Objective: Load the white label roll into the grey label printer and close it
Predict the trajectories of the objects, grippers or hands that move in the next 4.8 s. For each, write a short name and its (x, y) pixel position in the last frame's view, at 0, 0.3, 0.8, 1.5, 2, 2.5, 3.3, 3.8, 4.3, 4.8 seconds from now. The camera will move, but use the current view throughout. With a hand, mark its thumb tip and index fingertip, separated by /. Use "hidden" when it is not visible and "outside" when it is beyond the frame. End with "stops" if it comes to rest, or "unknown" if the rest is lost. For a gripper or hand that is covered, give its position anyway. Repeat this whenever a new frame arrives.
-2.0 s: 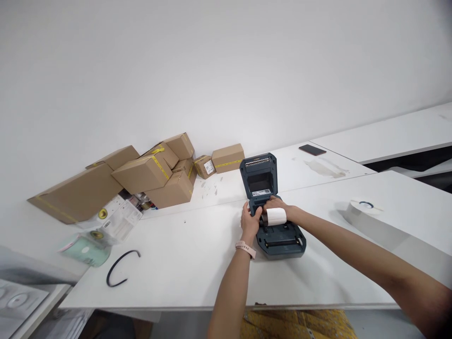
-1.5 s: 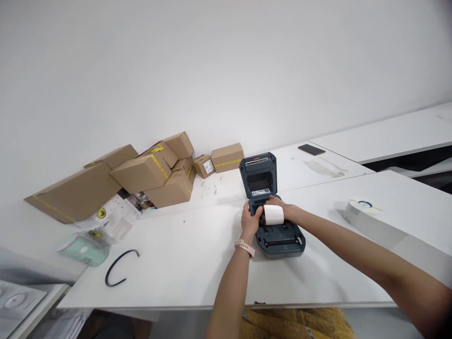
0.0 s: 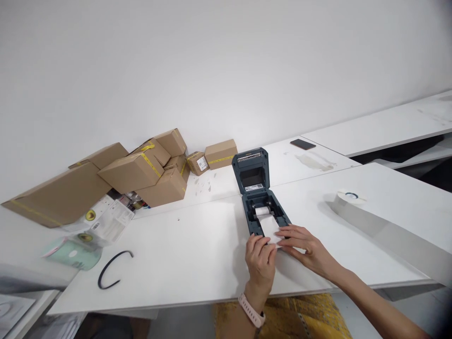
grey label printer: (263, 205) (263, 205) (263, 205) (265, 209) (267, 214) stops
left hand: (271, 246)/(277, 246) (270, 249)/(277, 249) (270, 249)/(279, 247) (269, 248)/(278, 248) (269, 249)/(278, 249) (254, 230)/(241, 220) (256, 232)/(247, 224) (286, 243)/(293, 254) (290, 248)/(297, 259) (248, 248)/(256, 251)
right hand: (285, 246)/(277, 245) (286, 248)/(277, 246) (289, 221)/(281, 215) (275, 185)/(268, 178) (286, 232)/(281, 216) (284, 219)/(286, 210) unknown

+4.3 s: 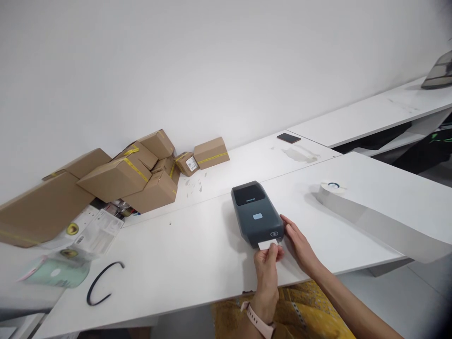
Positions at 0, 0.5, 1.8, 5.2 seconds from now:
grey label printer: (257, 213) (253, 214) (253, 207) (253, 203)
large white label roll: (331, 193) (331, 193) (331, 193) (315, 190)
left hand: (278, 244)/(285, 253) (238, 248)/(246, 250) (228, 203)/(228, 195) (238, 202)/(230, 195)
right hand: (288, 227)/(282, 216) (263, 229)/(255, 217) (261, 172)/(256, 164) (304, 202)/(292, 186)

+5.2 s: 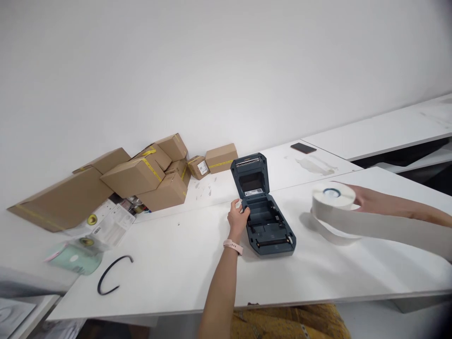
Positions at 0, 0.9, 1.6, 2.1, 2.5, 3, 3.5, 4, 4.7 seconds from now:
large white label roll: (333, 203) (260, 215) (260, 214) (260, 215) (259, 214) (261, 215) (261, 215) (262, 215) hidden
left hand: (248, 208)/(241, 201) (247, 210)/(240, 201) (248, 210)/(241, 202) (248, 210)/(241, 203) (248, 210)/(243, 203) (249, 210)/(247, 206) (236, 198)/(233, 191) (249, 169)/(243, 156) (268, 237)/(266, 225)
right hand: (320, 215)/(307, 197) (266, 223)/(253, 208) (262, 224)/(251, 208) (262, 225)/(250, 207) (264, 233)/(258, 233) (278, 260)/(260, 246) (278, 267)/(264, 248) (290, 274)/(272, 264) (281, 280)/(273, 272)

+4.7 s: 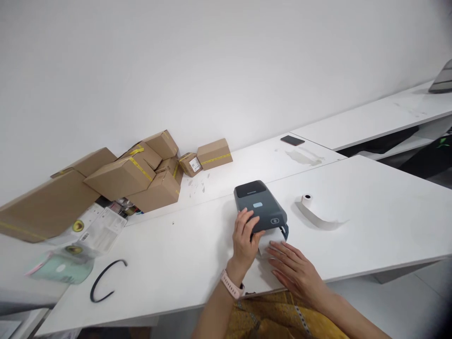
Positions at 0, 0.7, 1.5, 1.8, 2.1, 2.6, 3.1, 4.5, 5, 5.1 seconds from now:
left hand: (261, 229)/(259, 218) (250, 225)/(229, 216) (252, 226)/(247, 215) (254, 230)/(245, 214) (259, 229)/(248, 210) (255, 233)/(242, 214) (239, 247)/(240, 231) (240, 237)/(234, 220) (239, 209)/(233, 202) (240, 206)/(234, 201)
right hand: (275, 269)/(268, 262) (280, 213)/(279, 207) (275, 214)/(273, 210) (296, 249)/(286, 255) (273, 258)/(274, 272) (283, 262)/(293, 293) (273, 226)/(262, 214) (276, 214)/(270, 195) (248, 154)/(247, 156) (244, 147)/(246, 153)

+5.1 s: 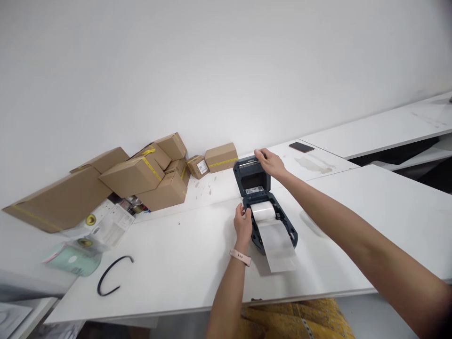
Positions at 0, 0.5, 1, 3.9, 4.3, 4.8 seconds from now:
small white label roll: (317, 208) (317, 208) (317, 208) hidden (265, 213) (264, 213)
large white label roll: (263, 211) (263, 211) (261, 213) (353, 208) stops
right hand: (256, 151)/(256, 157) (272, 168)/(268, 163) (267, 218)/(251, 204) unknown

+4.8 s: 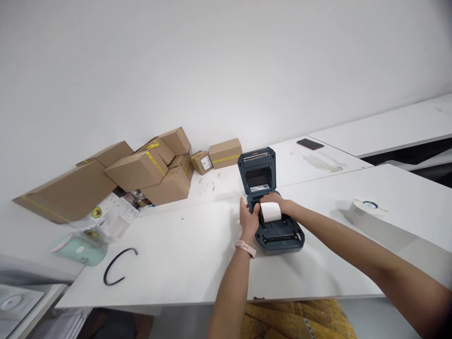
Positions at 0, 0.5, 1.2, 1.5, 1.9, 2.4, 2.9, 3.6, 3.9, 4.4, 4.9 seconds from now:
grey label printer: (269, 207) (269, 207) (268, 206) (269, 206) (269, 206) (269, 206) (270, 206) (276, 214) (275, 217) stops
left hand: (257, 204)/(241, 198) (258, 205)/(248, 199) (259, 205)/(250, 200) (268, 236)/(269, 223) (275, 246)/(281, 243) (276, 249)/(283, 250) (276, 250)/(284, 251) (274, 250)/(281, 251) (272, 253)/(280, 253) (260, 225)/(250, 215) (264, 223)/(258, 213)

